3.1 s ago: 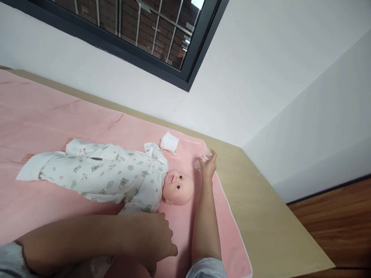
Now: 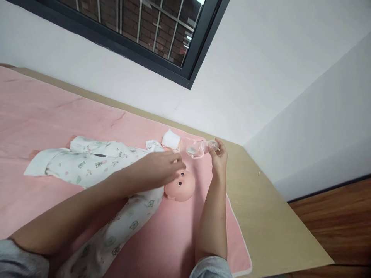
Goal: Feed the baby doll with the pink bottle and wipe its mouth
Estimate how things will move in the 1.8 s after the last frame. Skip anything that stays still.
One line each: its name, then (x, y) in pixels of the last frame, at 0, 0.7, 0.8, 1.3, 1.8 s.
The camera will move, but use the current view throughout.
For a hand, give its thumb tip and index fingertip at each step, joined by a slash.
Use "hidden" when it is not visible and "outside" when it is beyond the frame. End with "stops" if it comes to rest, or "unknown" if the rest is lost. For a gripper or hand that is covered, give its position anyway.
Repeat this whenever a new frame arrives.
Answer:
pink baby bottle: (200, 148) (165, 147) (165, 147) (163, 151) (149, 129)
clear bottle cap: (213, 146) (178, 143) (177, 144) (177, 147) (209, 145)
left hand: (176, 172)/(179, 172) (160, 154)/(167, 145) (158, 154)/(166, 146) (154, 155)/(163, 150) (151, 140)/(150, 127)
right hand: (209, 144)/(214, 138) (168, 147)/(177, 132) (167, 148)/(176, 133) (169, 151)/(175, 136) (203, 145)/(210, 137)

